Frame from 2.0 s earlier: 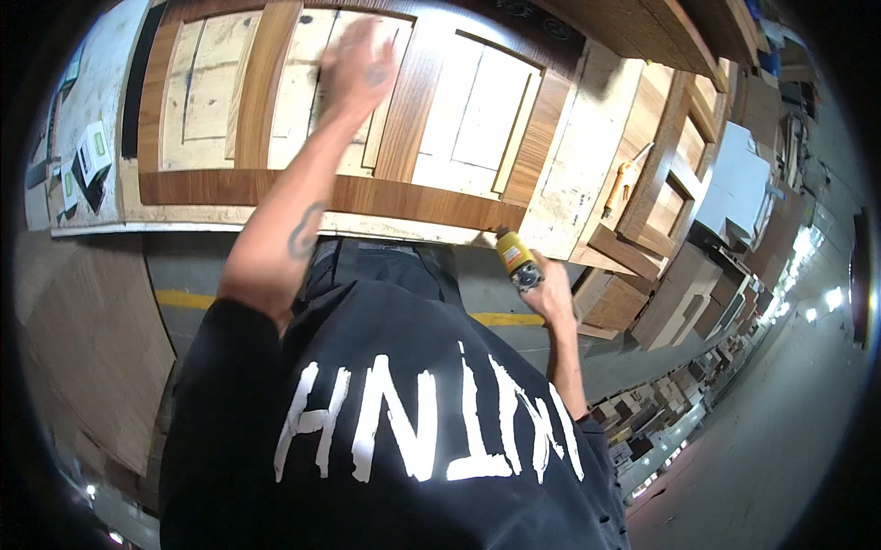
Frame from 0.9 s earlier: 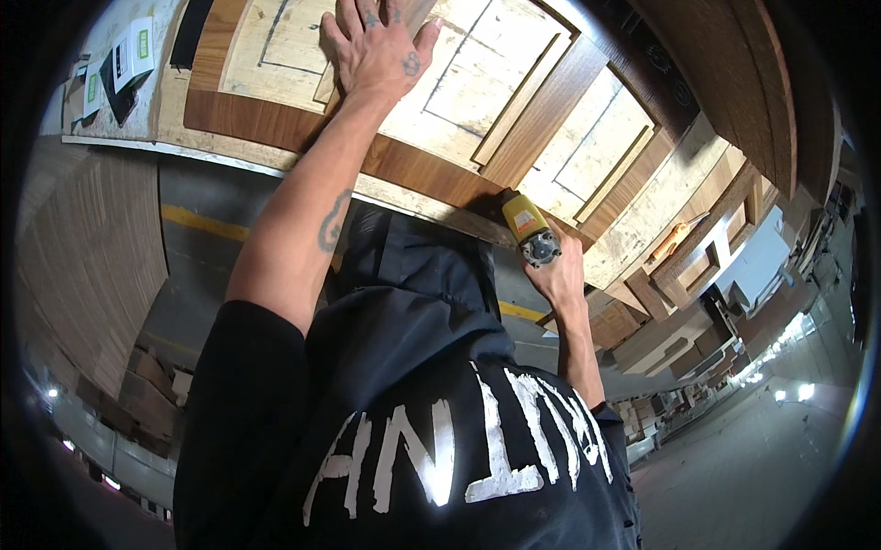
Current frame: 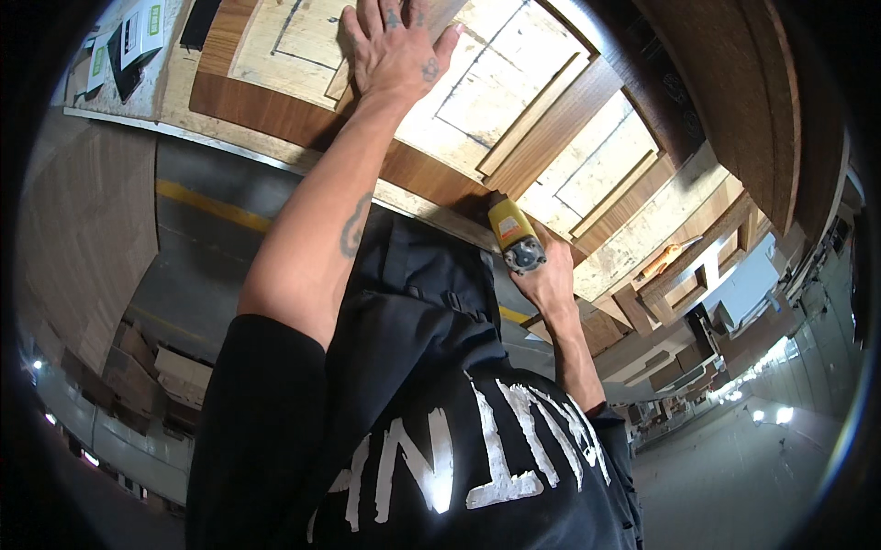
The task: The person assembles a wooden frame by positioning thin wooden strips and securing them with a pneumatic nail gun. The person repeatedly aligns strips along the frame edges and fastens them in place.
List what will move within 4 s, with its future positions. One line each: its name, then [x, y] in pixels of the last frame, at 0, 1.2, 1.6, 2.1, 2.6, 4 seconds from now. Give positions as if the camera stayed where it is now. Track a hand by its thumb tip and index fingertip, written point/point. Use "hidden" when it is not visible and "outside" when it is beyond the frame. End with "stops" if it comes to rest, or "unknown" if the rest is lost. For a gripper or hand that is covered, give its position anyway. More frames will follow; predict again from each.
yellow pneumatic nail gun: [515, 234] [651, 113] [644, 101] [646, 101] [566, 1] outside
right hand: [509, 258]/[526, 224] [639, 121]/[645, 112] [633, 113]/[638, 102] [631, 108]/[638, 101] [541, 11]/[556, 8] outside

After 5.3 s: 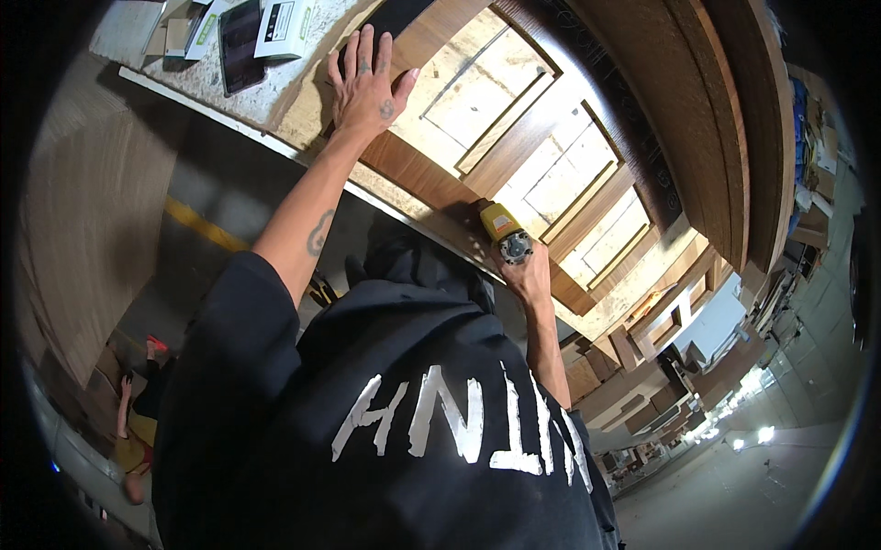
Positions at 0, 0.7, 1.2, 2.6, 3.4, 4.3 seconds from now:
yellow pneumatic nail gun: [505, 231] [504, 228] [493, 220] [394, 163] [396, 162] [377, 153]
right hand: [494, 251]/[503, 228] [490, 246]/[504, 229] [484, 244]/[495, 221] [386, 186]/[400, 155] [386, 189]/[410, 156] [374, 184]/[400, 146]

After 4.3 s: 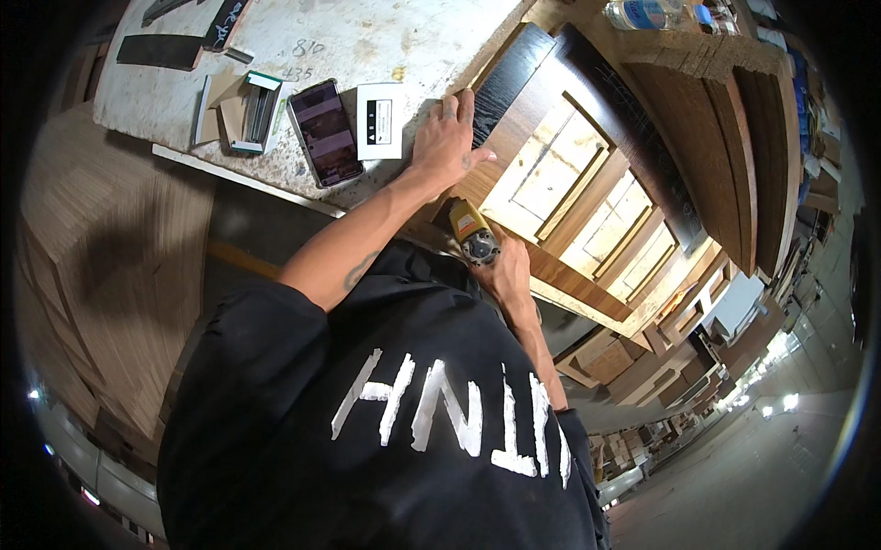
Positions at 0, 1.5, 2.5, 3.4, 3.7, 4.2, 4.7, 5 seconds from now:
yellow pneumatic nail gun: [472, 231] [592, 116] [577, 101] [565, 320] [640, 302] [651, 314] stops
wooden frame with three openings: [588, 203] [588, 203] [588, 203] [588, 203] [588, 203] [588, 202] [602, 202] [627, 250]
right hand: [475, 260]/[489, 223] [578, 129]/[581, 119] [563, 115]/[570, 108] [549, 328]/[560, 315] [625, 309]/[631, 304] [611, 277]/[627, 276] [622, 299]/[644, 299] [637, 337]/[658, 342]

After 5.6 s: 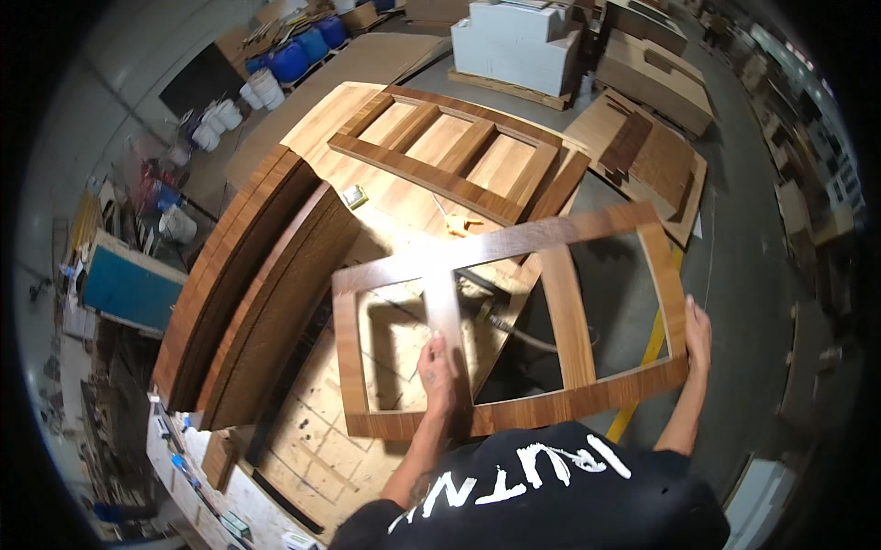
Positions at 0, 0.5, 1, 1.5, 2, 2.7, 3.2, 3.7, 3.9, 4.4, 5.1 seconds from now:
wooden frame with three openings: [507, 327] [516, 183] [472, 115] [443, 136] [445, 145] [439, 145] [441, 160] [292, 326] stops
long wooden plank: hidden hidden hidden hidden hidden hidden hidden hidden [248, 296] [258, 286] [263, 285]
left hand: [434, 336]/[448, 342] [485, 156]/[480, 178] [467, 155]/[453, 159] [451, 299]/[446, 303] [453, 327]/[450, 329] [457, 355]/[455, 358] [440, 377]/[440, 381] [379, 468]/[382, 467] [360, 508]/[359, 502] outside outside
right hand: [689, 296]/[680, 315] [655, 284]/[660, 299] [572, 206]/[568, 207] [496, 177]/[502, 169] [512, 179]/[539, 159] [516, 173]/[544, 156] [519, 174]/[542, 155] [374, 291]/[373, 262] [330, 262]/[335, 231] [342, 159]/[352, 149] [343, 164]/[352, 165]

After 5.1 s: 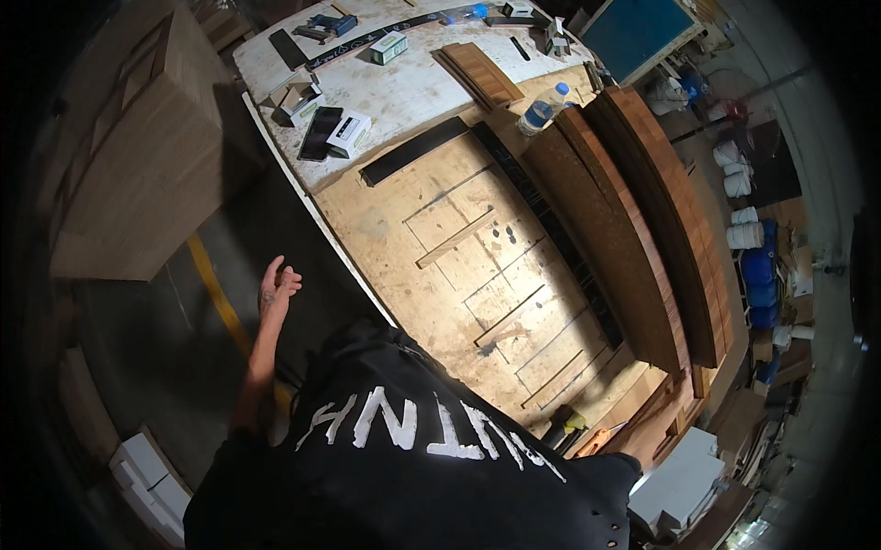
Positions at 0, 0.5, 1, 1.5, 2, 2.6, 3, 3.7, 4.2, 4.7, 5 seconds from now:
long wooden plank: hidden [601, 230] [552, 261] [542, 296] [550, 252] stops
long wooden plank: hidden [605, 234] [540, 284] [526, 322] [515, 270] [493, 288] [605, 280] [562, 297] [562, 297] [564, 301] [591, 304]
long wooden plank: [636, 234] [609, 237] [528, 307] [509, 342] [501, 294] [472, 316] [597, 278] [524, 311] [437, 334] stops
left hand: [294, 268]/[289, 255] [303, 260]/[303, 251] [410, 263]/[411, 268] [492, 286]/[504, 291] [481, 256]/[493, 246] [472, 304]/[484, 289] [494, 308]/[520, 300] [379, 330]/[390, 330] [377, 338]/[384, 339] [363, 345]/[369, 345] [341, 347]/[348, 347]
right hand: [691, 369]/[685, 371] [686, 370]/[681, 364] [646, 402]/[640, 404] [597, 471]/[591, 461] [629, 398]/[617, 381] [520, 384]/[542, 342] [629, 339]/[657, 307] [541, 363]/[560, 330] [463, 357]/[473, 336] [543, 314]/[565, 296] [585, 318]/[597, 298]

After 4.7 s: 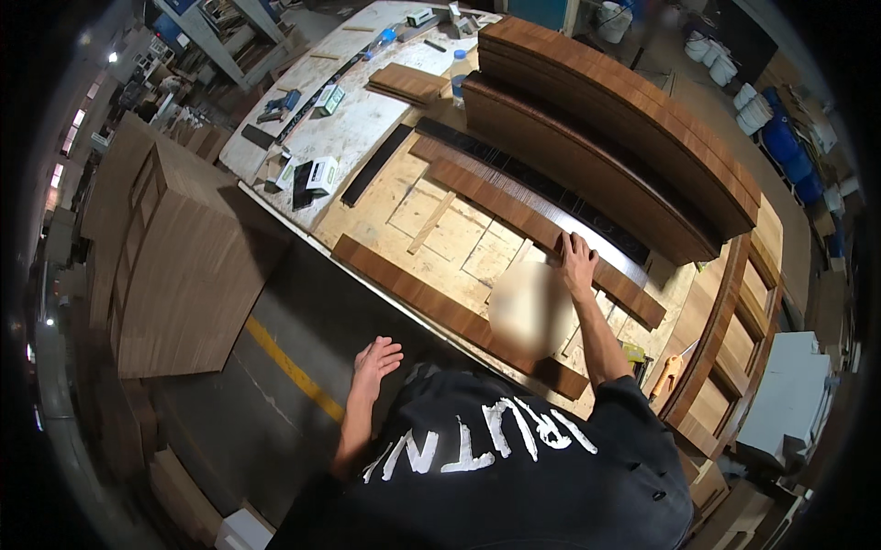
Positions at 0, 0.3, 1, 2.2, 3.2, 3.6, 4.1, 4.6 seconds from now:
long wooden plank: [548, 231] [558, 214] [593, 143] [582, 136] stops
long wooden plank: [452, 319] [452, 319] [452, 319] [452, 319] [452, 319] [452, 319] [444, 309] [415, 282]
bunch of short wooden slats: hidden hidden hidden [425, 98] [426, 113] [384, 169] [398, 191] [406, 234]
left hand: [376, 338]/[388, 341] [361, 348]/[373, 350] [363, 322]/[373, 328] [402, 88]/[383, 91] [404, 128]/[405, 109] [370, 185]/[369, 178] [393, 214]/[379, 199] [386, 234]/[400, 251]
right hand: [549, 259]/[561, 232] [581, 240]/[579, 213] [627, 168]/[630, 152] [496, 414]/[503, 415] [461, 360]/[467, 359] [448, 358]/[448, 358] [470, 319]/[475, 320] [405, 231]/[417, 232]

